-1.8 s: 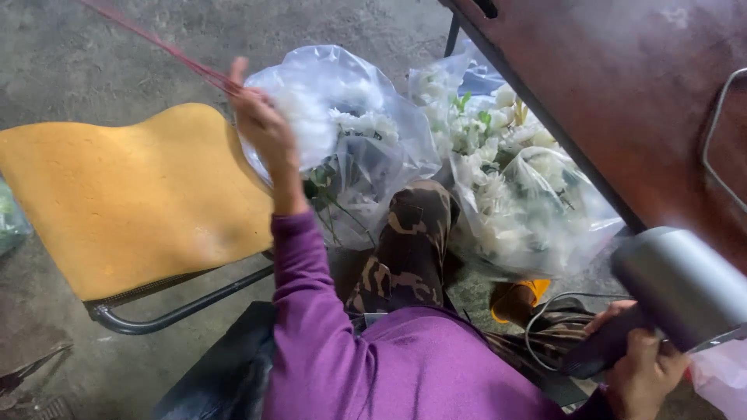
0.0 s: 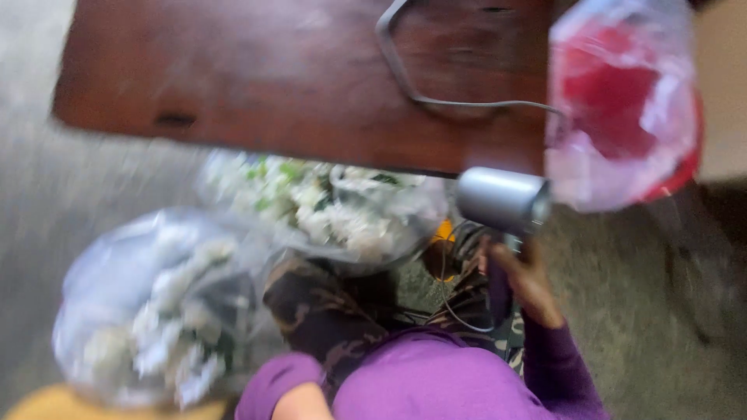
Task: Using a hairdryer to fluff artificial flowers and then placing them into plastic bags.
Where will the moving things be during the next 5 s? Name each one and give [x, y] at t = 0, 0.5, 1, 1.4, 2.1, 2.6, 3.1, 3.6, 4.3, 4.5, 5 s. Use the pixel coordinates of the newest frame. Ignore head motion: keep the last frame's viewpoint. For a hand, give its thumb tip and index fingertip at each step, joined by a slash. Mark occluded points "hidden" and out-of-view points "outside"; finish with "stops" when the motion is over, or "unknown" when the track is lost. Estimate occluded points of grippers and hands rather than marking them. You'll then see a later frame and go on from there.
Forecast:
silver hairdryer: [502, 222] [510, 193] [476, 186] [463, 194] [465, 261] [460, 240] [446, 241] [451, 257] [471, 258] [463, 259] [464, 261]
right hand: [487, 245]/[493, 228] [486, 228]/[502, 203] [484, 229]/[490, 204] [478, 224]/[474, 218] [472, 270]/[451, 239] [463, 231]/[452, 233] [464, 261]/[446, 259] [469, 282]/[449, 284] [491, 284]/[467, 277] [485, 287]/[464, 284] [484, 286]/[462, 280]

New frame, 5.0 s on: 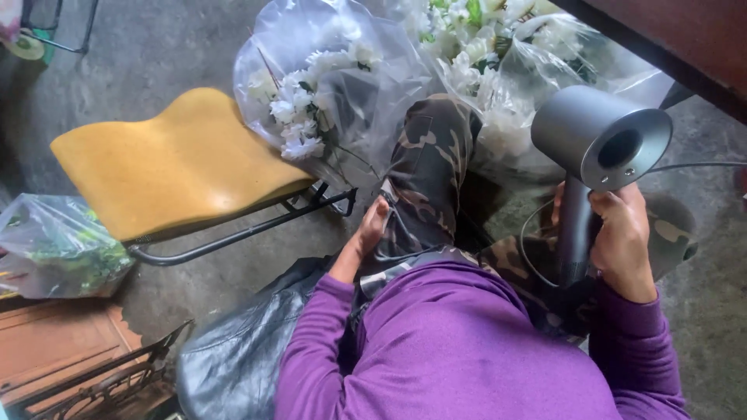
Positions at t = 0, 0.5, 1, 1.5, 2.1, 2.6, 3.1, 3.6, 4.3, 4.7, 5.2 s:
silver hairdryer: [592, 163] [615, 152] [675, 193] [652, 138] [637, 143] [622, 156] [661, 166] [585, 134] [573, 127] [562, 118] [537, 117]
white flower sprig with reddish twig: [288, 108] [288, 108] [288, 108] [288, 108] [288, 108] [288, 108] [288, 108] [284, 103] [263, 110] [276, 115] [263, 117]
clear plastic bag: [330, 87] [330, 87] [330, 87] [330, 87] [330, 87] [330, 87] [330, 87] [330, 87] [330, 87] [330, 87] [279, 50]
left hand: [382, 204]/[394, 208] [387, 229]/[385, 213] [531, 130]/[538, 116] [533, 112]/[538, 103] outside/[452, 0] [530, 87]/[540, 51] [477, 74]/[475, 41] [277, 107]/[273, 101] [315, 117]/[282, 95] [309, 130]/[307, 121] [327, 112]/[331, 112]
right hand: [592, 205]/[571, 185] [606, 191]/[582, 184] [631, 215]/[638, 212] [615, 165]/[625, 161] [597, 165]/[613, 162] [586, 177]/[601, 177] [624, 196]/[637, 188] [557, 165]/[566, 158] [546, 157]/[559, 141] [533, 153]/[547, 140] [500, 155]/[513, 142]

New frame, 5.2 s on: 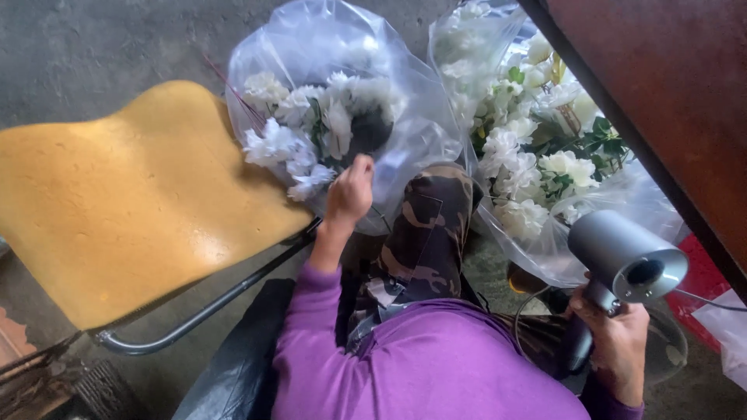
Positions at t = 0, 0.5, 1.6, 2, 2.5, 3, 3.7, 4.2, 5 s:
silver hairdryer: [616, 274] [487, 189] hidden hidden hidden hidden hidden hidden hidden
white flower sprig with reddish twig: [275, 145] [275, 145] [275, 145] [280, 141] [318, 132] [346, 118] [373, 91] [410, 77] [299, 122]
bunch of white flowers with green leaves: [338, 103] [338, 103] [338, 103] [338, 103] [331, 100] [337, 96] [327, 79] [356, 55] [320, 116]
clear plastic bag: [344, 111] [344, 116] [332, 108] [328, 107] [328, 107] [328, 107] [328, 107] [327, 121] [315, 124]
left hand: [364, 170]/[368, 170] [399, 214]/[414, 214] [354, 198]/[346, 183] [311, 161]/[280, 164] [379, 169]/[372, 165] [335, 161]/[319, 155] [328, 159]/[330, 151] [340, 238]/[340, 235] [328, 235]/[326, 231]
right hand: [571, 297]/[581, 283] [466, 224]/[468, 193] unknown

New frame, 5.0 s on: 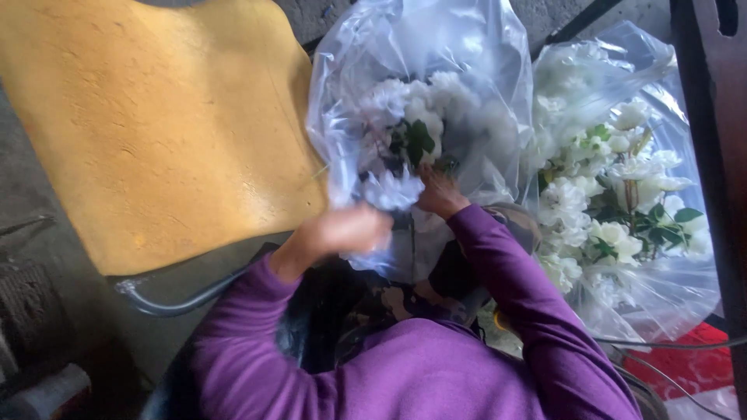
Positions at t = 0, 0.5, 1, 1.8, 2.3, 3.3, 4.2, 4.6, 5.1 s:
white flower sprig with reddish twig: [383, 111] [439, 82] stops
bunch of white flowers with green leaves: [423, 119] [391, 62] stops
clear plastic bag: [420, 128] [428, 120] [420, 111] [431, 91] [424, 96] [411, 95] [415, 69] stops
left hand: [377, 241]/[373, 235] [341, 98]/[316, 80] [425, 104]/[419, 82] outside [332, 83]/[331, 93] [288, 38]/[289, 59] [426, 174]/[423, 154] [607, 261]/[602, 262] [586, 254]/[575, 256]
right hand: [413, 199]/[415, 168] [458, 126]/[463, 114] [510, 71]/[505, 58] [561, 34]/[547, 41] [580, 39]/[569, 21] [617, 24]/[593, 24] [726, 153]/outside outside outside

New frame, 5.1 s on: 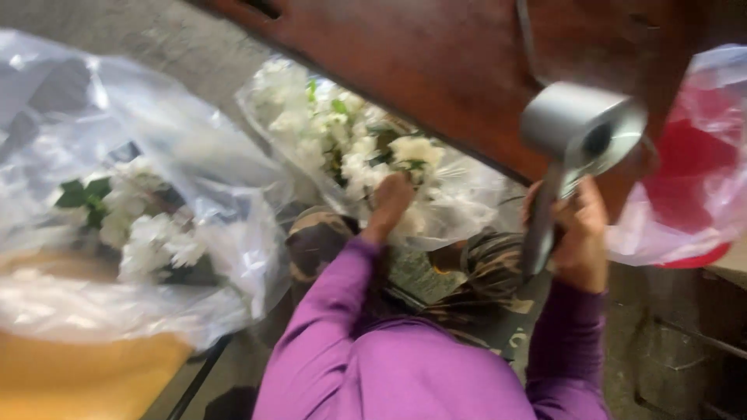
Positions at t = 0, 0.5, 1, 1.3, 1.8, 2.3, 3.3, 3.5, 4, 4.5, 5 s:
silver hairdryer: [572, 149] [563, 188] [562, 214] [556, 216] [586, 244] [582, 272] [571, 274] [566, 279] [576, 275] [630, 286] [613, 301]
large cream-white flower on a stem: [414, 154] [404, 176] [466, 186] [471, 196] [486, 200] [432, 148] [434, 172] [429, 170] [420, 162] [452, 146] [433, 119]
left hand: [403, 182]/[403, 188] [385, 204]/[382, 204] [437, 194]/[442, 189] [445, 200]/[442, 208] [463, 207]/[464, 199] [427, 175]/[431, 169] [414, 160]/[427, 167] [422, 169]/[432, 170] [412, 164]/[413, 167] [461, 156]/[461, 141] [429, 127]/[447, 131]
right hand: [548, 200]/[547, 176] [555, 218]/[543, 195] [559, 245]/[538, 219] [558, 245]/[527, 222] [592, 274]/[543, 249] [575, 306]/[535, 301] [563, 306]/[533, 296] [547, 311]/[528, 297] [560, 304]/[537, 295] [600, 320]/[567, 301] [583, 324]/[548, 319]

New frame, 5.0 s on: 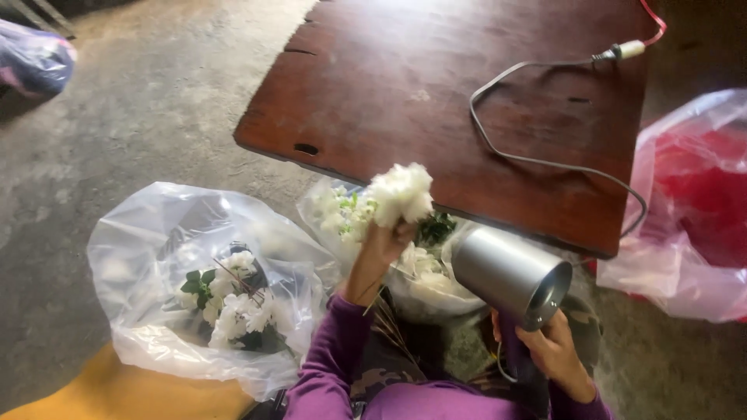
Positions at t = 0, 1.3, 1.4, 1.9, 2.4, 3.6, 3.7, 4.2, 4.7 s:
silver hairdryer: [511, 286] [506, 288] [499, 293] [512, 287] [505, 287] [495, 290] [488, 289] [477, 291] [481, 289]
large cream-white flower on a stem: [400, 195] [408, 216] [404, 214] [383, 217] [404, 218] [382, 223] [384, 223] [394, 229] [381, 225]
left hand: [394, 199]/[410, 200] [394, 218]/[389, 229] [404, 220]/[395, 222] [397, 233]/[395, 229] [396, 238]/[393, 252] [395, 252]/[362, 224] [396, 253]/[364, 225] [410, 263]/[378, 231] [379, 240]/[386, 229]
right hand: [514, 318]/[497, 325] [509, 317]/[496, 321] [505, 319]/[496, 325] [513, 319]/[495, 321] [507, 318]/[494, 327] [502, 319]/[485, 328] [499, 320]/[483, 323] [491, 322]/[476, 325] [491, 318]/[473, 324]

